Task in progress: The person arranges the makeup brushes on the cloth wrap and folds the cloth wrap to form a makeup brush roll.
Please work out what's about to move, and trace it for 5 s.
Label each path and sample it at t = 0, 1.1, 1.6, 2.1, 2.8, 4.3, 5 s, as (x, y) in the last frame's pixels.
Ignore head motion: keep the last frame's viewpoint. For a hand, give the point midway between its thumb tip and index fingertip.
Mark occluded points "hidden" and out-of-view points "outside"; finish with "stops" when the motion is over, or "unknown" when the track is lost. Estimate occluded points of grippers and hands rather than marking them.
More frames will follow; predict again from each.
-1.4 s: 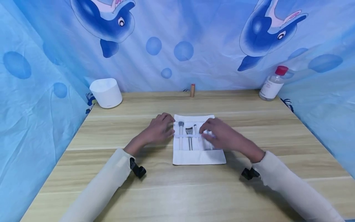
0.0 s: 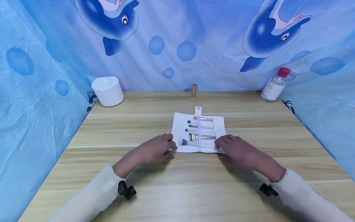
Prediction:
left hand: (171, 154) (174, 141) (177, 142) (180, 146) (179, 143) stops
right hand: (216, 155) (220, 144) (222, 145) (219, 146) (216, 144) (215, 140) (214, 137)

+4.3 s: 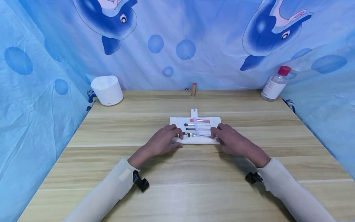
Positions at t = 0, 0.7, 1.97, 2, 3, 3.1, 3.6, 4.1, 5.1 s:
pink makeup brush with orange bristles: (200, 120) (200, 120) (200, 120) (200, 120) (198, 124) (198, 124) (197, 126) stops
left hand: (179, 143) (179, 140) (176, 135) (176, 135) (178, 137) (177, 137) (177, 139) (177, 138) (177, 141)
right hand: (214, 139) (214, 137) (211, 138) (211, 138) (211, 136) (210, 136) (208, 137) (207, 141) (208, 143)

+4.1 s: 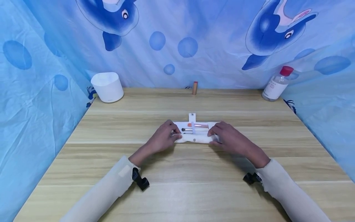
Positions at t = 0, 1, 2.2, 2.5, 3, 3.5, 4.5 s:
right hand: (208, 141) (208, 142) (206, 139) (208, 137) (207, 135) (205, 134) (199, 141)

